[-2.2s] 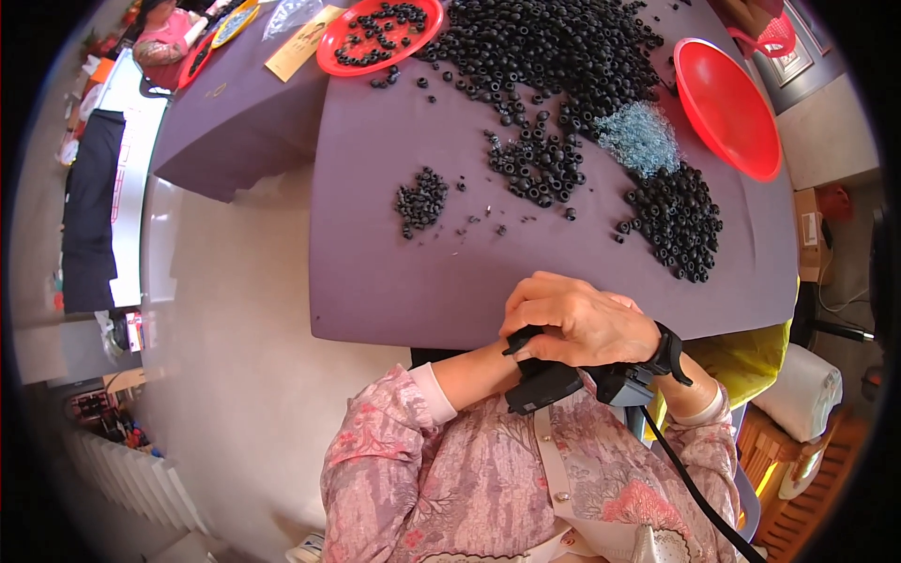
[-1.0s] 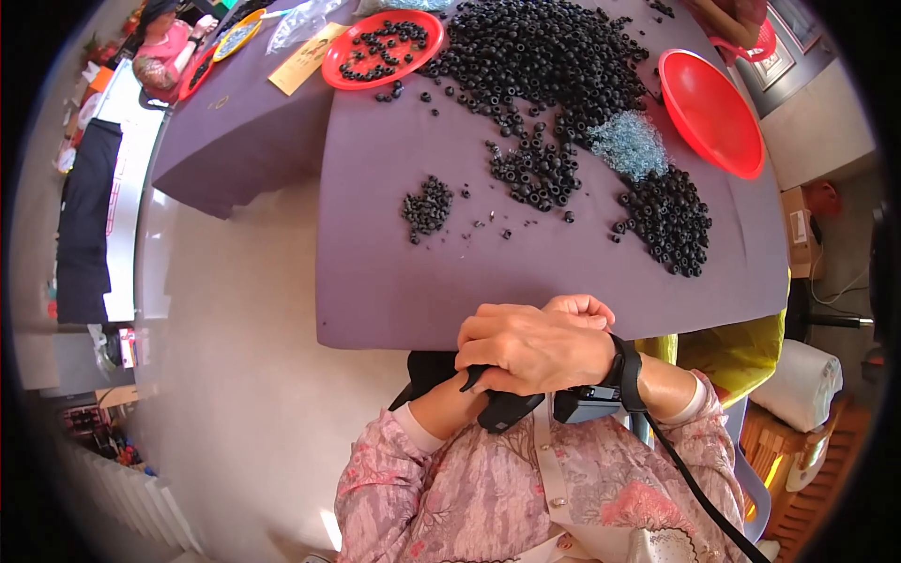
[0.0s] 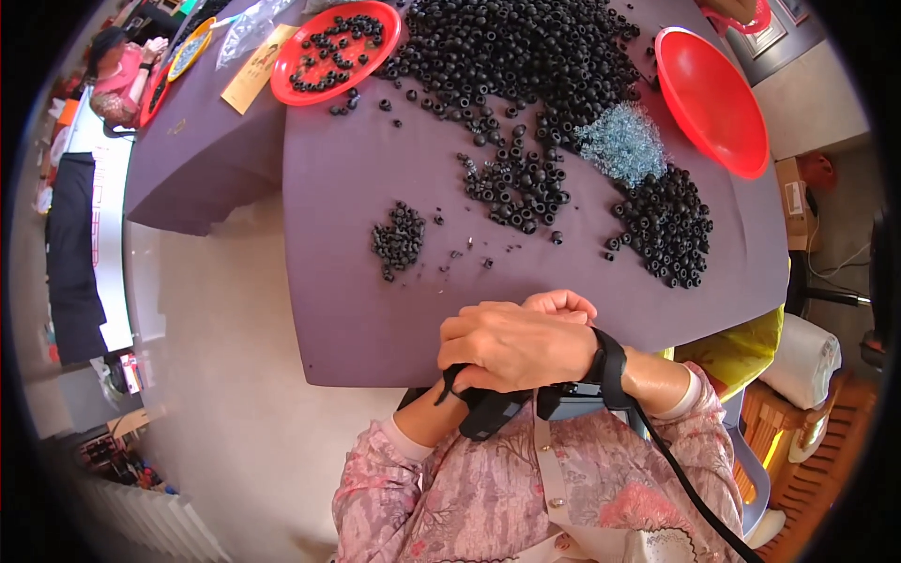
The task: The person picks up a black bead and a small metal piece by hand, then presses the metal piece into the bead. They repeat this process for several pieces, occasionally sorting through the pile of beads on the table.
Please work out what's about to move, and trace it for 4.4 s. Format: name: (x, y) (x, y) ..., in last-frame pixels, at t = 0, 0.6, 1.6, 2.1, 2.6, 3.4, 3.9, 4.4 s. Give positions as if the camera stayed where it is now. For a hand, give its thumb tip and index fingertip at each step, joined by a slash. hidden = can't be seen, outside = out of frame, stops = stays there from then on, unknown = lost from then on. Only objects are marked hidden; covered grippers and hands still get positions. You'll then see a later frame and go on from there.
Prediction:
black bead: (556, 238) (556, 238) (553, 240) (505, 275) (493, 266) hidden hidden hidden
right hand: (467, 385)/(469, 366) (508, 344)/(493, 330) (560, 248)/(560, 234) (516, 283)/(502, 264) (503, 276)/(490, 259) (581, 254)/(572, 239) (583, 251)/(576, 235) (571, 249)/(563, 235)

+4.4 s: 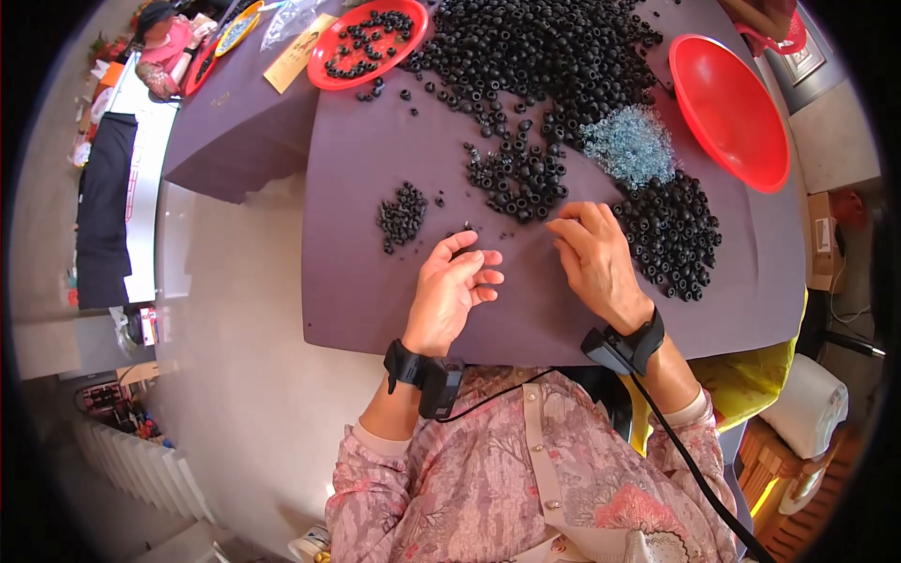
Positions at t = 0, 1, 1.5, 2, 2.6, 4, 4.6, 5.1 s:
left hand: (476, 252)/(475, 237) (481, 245)/(486, 228) (484, 248)/(493, 233) (433, 293)/(444, 287) (593, 256)/(600, 255) (531, 303)/(540, 301) (495, 294)/(505, 290) (475, 297)/(484, 294)
right hand: (565, 243)/(557, 226) (494, 153)/(489, 150) (480, 148)/(477, 139) (489, 378)/(482, 375) (486, 401)/(485, 403) (412, 390)/(404, 387) (415, 399)/(406, 393) (415, 417)/(405, 410)

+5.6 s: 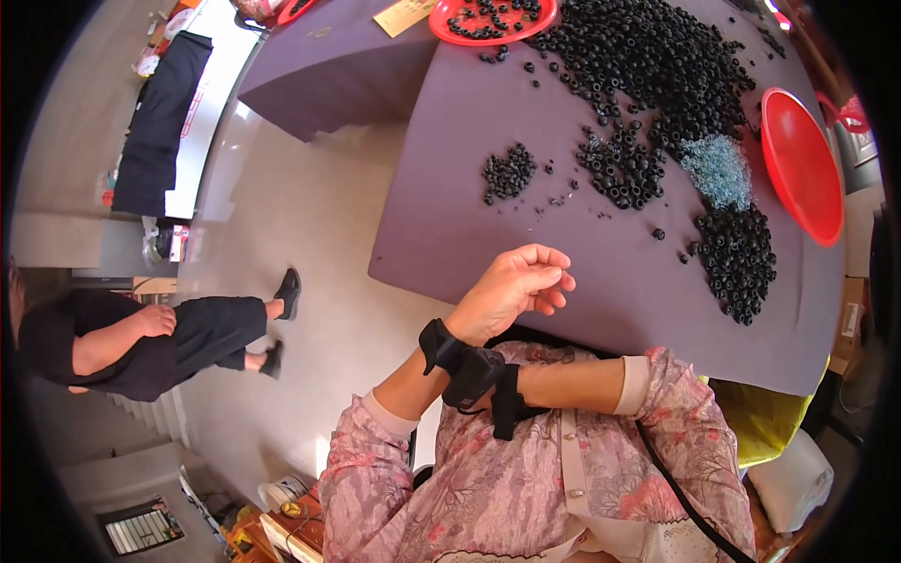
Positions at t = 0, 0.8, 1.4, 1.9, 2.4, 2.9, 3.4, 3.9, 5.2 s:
black bead: (657, 234) (657, 234) (657, 234) (657, 234) (657, 234) (657, 234) (657, 234) (657, 234) (537, 223)
black smartphone: hidden hidden (362, 329) (356, 328) (324, 322) (132, 369) hidden hidden hidden
left hand: (559, 269)/(566, 267) (579, 296)/(587, 293) (564, 290)/(575, 283) (560, 290)/(574, 284) (566, 292)/(575, 286) (557, 257)/(568, 250) (523, 215)/(529, 209) (574, 249)/(582, 245) (522, 217)/(537, 209)
right hand: (447, 384)/(441, 372) (376, 345)/(379, 338) (388, 311)/(389, 301) (379, 310)/(378, 297) (365, 307)/(363, 295) (449, 338)/(434, 326) (589, 303)/(584, 290) (671, 245)/(674, 228) (565, 182)/(559, 171)

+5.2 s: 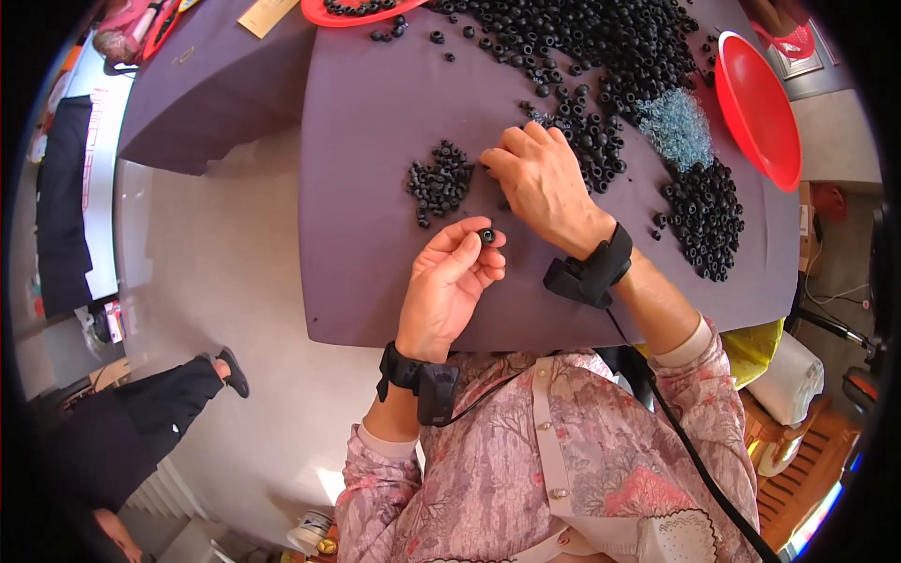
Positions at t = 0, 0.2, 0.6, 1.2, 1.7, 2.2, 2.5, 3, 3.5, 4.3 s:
black bead: (486, 236) (490, 234) (502, 235) (496, 236) (491, 240) (467, 268) (465, 260) (476, 257) (508, 242) (500, 238)
small black insert piece: (487, 170) (489, 165) (493, 157) hidden hidden hidden hidden hidden hidden (550, 180)
left hand: (467, 235)/(483, 220) (473, 235)/(485, 218) (489, 242)/(493, 216) (480, 230)/(499, 225) (474, 239)/(487, 222) (451, 274)/(457, 247) (449, 266)/(458, 237) (462, 264)/(469, 237) (492, 243)/(504, 224) (485, 238)/(495, 222)
right hand: (505, 174)/(496, 162) (514, 174)/(496, 164) (521, 179)/(501, 165) (562, 207)/(553, 192) (580, 145)/(575, 136) (550, 110)/(547, 110) (556, 108)/(560, 115) (559, 106)/(563, 111) (566, 111)/(566, 103) (565, 196)/(563, 187)

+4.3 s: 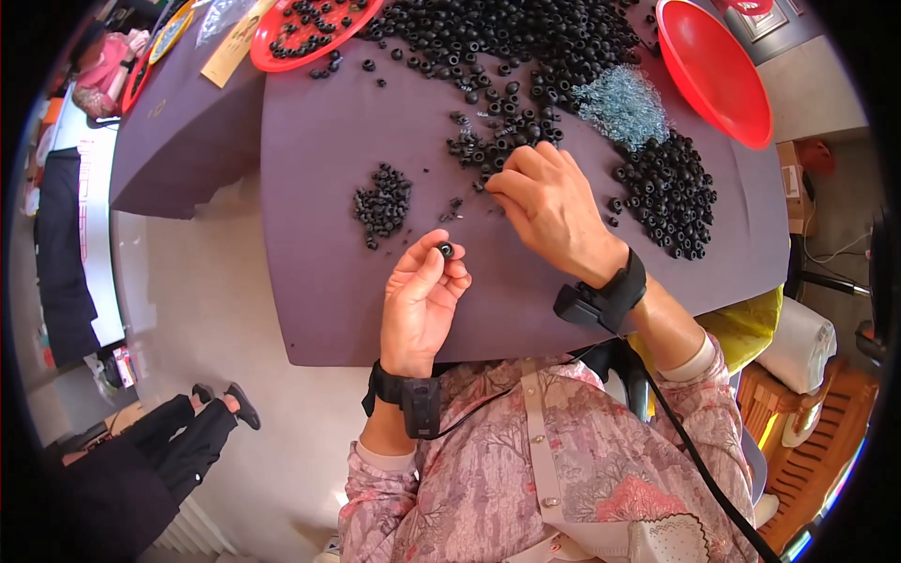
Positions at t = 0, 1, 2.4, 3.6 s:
black bead: (445, 249) (474, 254) (496, 261) (515, 280)
small black insert piece: (480, 184) (492, 255) hidden hidden
left hand: (432, 251)/(440, 234) (457, 257)/(466, 236) (478, 257)/(491, 239) (502, 274)/(492, 239)
right hand: (508, 197)/(504, 189) (503, 265)/(497, 254) (530, 267)/(521, 263) (528, 291)/(509, 269)

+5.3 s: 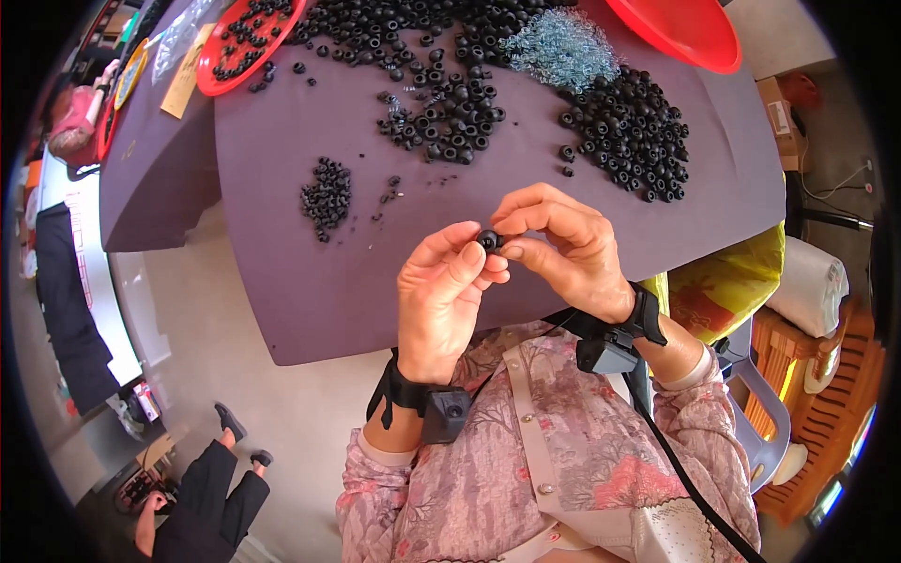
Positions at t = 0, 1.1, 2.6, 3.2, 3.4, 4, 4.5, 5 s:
black bead: hidden hidden hidden (436, 154) (437, 154) (442, 212) (439, 230) (396, 244)
left hand: (465, 249)/(468, 223) (465, 254)/(472, 228) (382, 240)/(384, 213) (390, 248)/(397, 229) (393, 245)/(399, 227) (424, 216)/(437, 197) (426, 229)/(433, 212) (384, 246)/(393, 226)
right hand: (511, 246)/(502, 233) (513, 239)/(500, 233) (529, 164)/(512, 150) (458, 157)/(445, 142) (454, 157)/(441, 142) (462, 223)/(456, 203) (466, 239)/(451, 219) (427, 183)/(411, 177)

